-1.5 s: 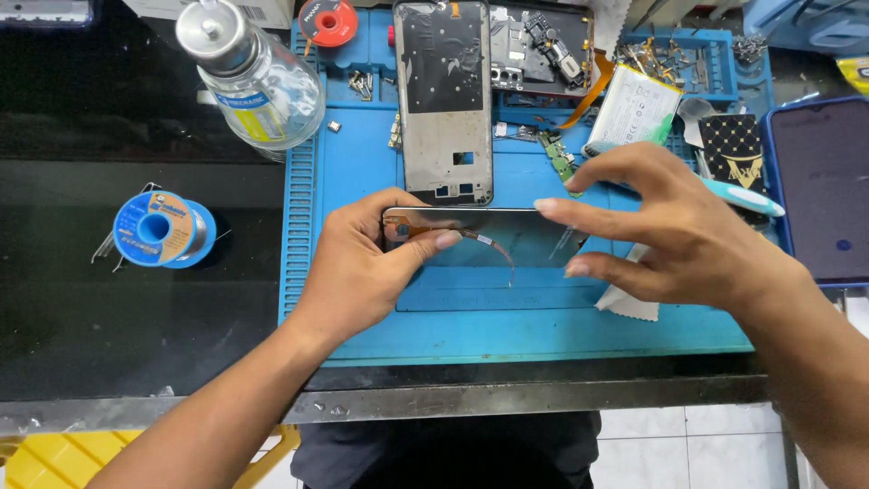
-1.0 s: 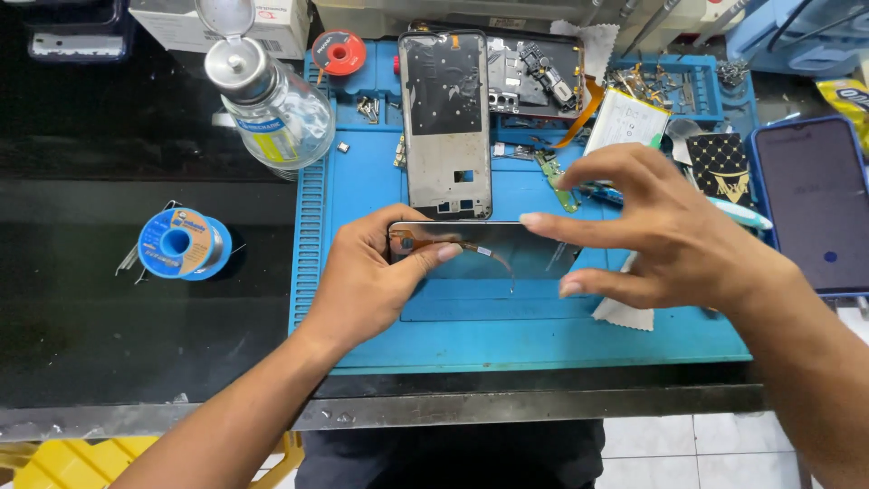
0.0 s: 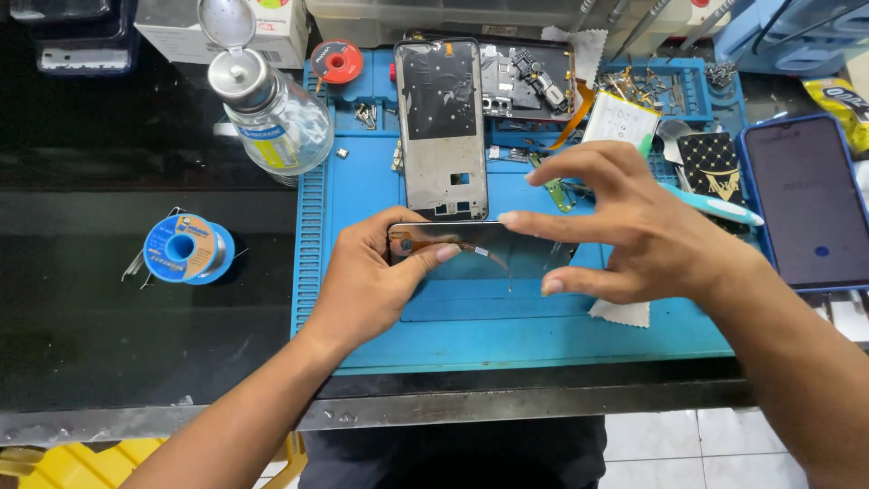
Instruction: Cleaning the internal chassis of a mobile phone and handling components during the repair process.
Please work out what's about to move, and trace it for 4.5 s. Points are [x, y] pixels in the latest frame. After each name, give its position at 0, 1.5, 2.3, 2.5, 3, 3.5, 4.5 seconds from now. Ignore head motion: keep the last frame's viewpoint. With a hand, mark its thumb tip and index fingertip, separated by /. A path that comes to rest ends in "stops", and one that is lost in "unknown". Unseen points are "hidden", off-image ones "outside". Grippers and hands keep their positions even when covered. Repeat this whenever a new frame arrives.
right hand: [556, 288]/[516, 228] [534, 219]/[535, 228] [571, 224]/[543, 220] [578, 222]/[551, 216] [584, 225]/[566, 217] [576, 223]/[579, 219] [569, 215]/[557, 211]

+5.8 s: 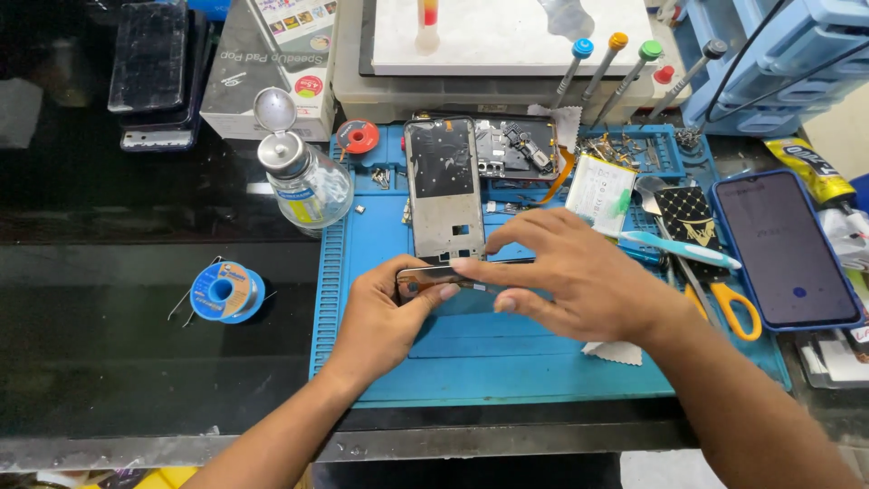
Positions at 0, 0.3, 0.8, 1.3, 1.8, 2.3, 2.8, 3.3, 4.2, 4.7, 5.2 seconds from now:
phone display panel with flex cable: [478, 287] [482, 288] [487, 289] [499, 282] [504, 282] stops
left hand: [453, 288]/[449, 285] [455, 287]/[452, 283] [456, 288]/[455, 279] [470, 280]/[455, 280] [479, 280]/[455, 285] [480, 278]/[469, 278] [481, 278]/[473, 276] [480, 280]/[468, 283] [483, 280]/[473, 279] stops
right hand: [503, 307]/[460, 270] [516, 313]/[479, 269] [510, 327]/[474, 271] [527, 322]/[489, 261] [534, 313]/[501, 265] [541, 311]/[513, 263] [528, 319]/[495, 260] [546, 299]/[522, 263] [509, 254]/[522, 256] [515, 260]/[509, 255] [531, 233]/[547, 239]

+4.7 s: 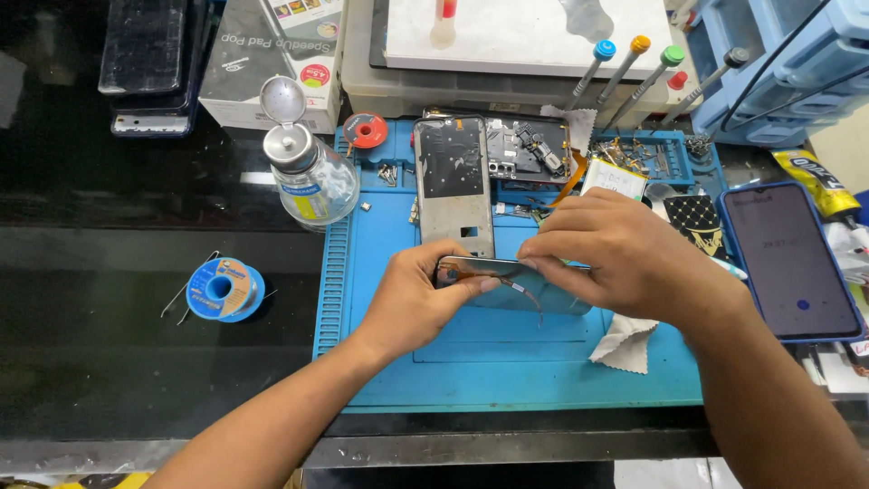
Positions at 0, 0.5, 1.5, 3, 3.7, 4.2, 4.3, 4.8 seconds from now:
phone display panel with flex cable: [517, 285] [518, 285] [514, 284] [512, 271] [513, 270] [515, 253] stops
left hand: [495, 284]/[483, 283] [494, 284]/[486, 281] [493, 282]/[481, 281] [493, 268]/[484, 265] [486, 267]/[478, 257] [503, 242]/[495, 231] [509, 242]/[500, 232] [502, 246]/[491, 237]
right hand: [530, 266]/[523, 261] [547, 239]/[563, 245] [529, 305]/[492, 263] [503, 244]/[488, 249] [494, 236]/[511, 246] [501, 220]/[508, 225] [501, 219]/[509, 223] [503, 216]/[498, 220]

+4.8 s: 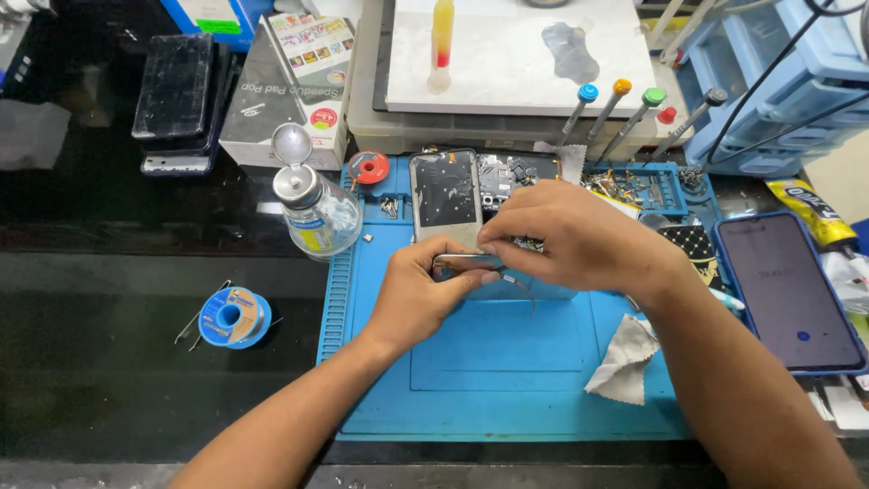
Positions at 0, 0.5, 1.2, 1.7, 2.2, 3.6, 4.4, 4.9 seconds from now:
phone display panel with flex cable: [508, 281] [507, 282] [509, 277] [491, 242] [490, 246] [504, 283] [508, 220] [505, 224]
left hand: [494, 276]/[483, 266] [494, 275]/[482, 269] [497, 274]/[482, 267] [443, 229]/[435, 213] [489, 202]/[468, 178] [507, 275]/[512, 255] [477, 250]/[479, 232] [475, 250]/[472, 230]
right hand: [492, 247]/[487, 251] [486, 255]/[496, 257] [498, 234]/[499, 244] [525, 240]/[505, 239] [511, 195]/[491, 178] [515, 212]/[531, 246] [566, 136]/[560, 155] [559, 142]/[538, 155]

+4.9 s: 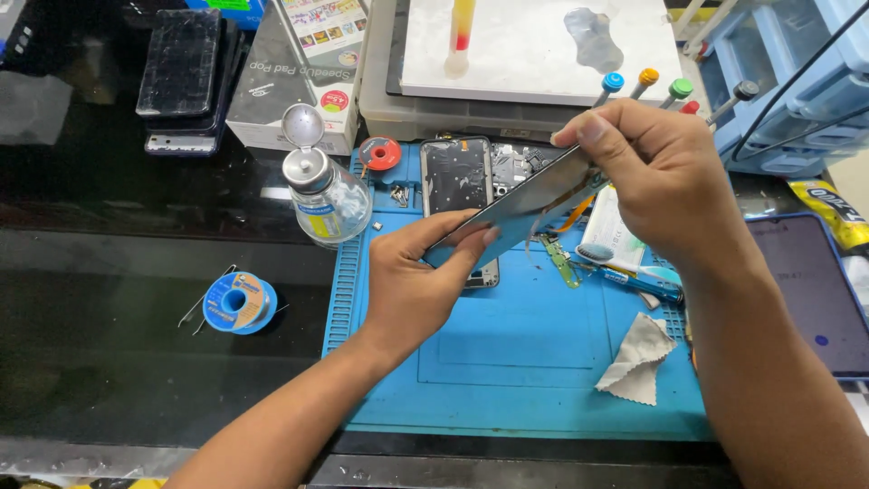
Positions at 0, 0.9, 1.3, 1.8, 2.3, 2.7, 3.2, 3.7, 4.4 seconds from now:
phone display panel with flex cable: [523, 211] [509, 234] [512, 242] [512, 244] [507, 240] [508, 238] [509, 241] [504, 245] [506, 238]
left hand: [490, 236]/[488, 215] [487, 226]/[485, 220] [493, 232]/[494, 224] [492, 231]/[491, 225] [489, 225]/[489, 214] [488, 225]/[490, 216] [488, 230]/[492, 221] [472, 221]/[473, 216] [482, 231]/[483, 220]
right hand: [584, 125]/[560, 139] [542, 212]/[534, 202] [537, 217]/[531, 212] [535, 210]/[536, 212] [538, 202]/[540, 200] [541, 197]/[543, 189] [574, 181]/[572, 191] [550, 250]/[517, 212] [533, 220]/[557, 227]

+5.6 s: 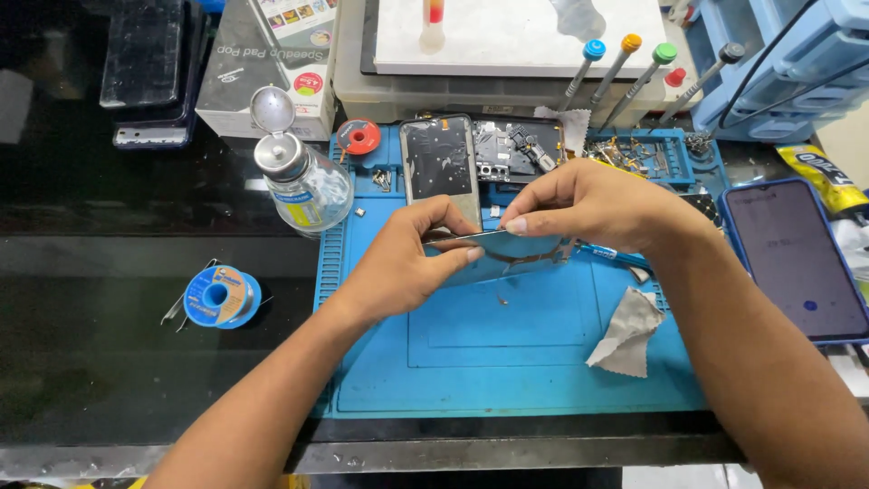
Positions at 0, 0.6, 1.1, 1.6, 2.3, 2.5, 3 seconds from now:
right hand: [514, 229]/[507, 231] [526, 232]/[512, 226] [518, 235]/[506, 224] [511, 239]/[503, 227] [504, 237]/[503, 231] [509, 210]/[501, 218] [513, 224]/[503, 233]

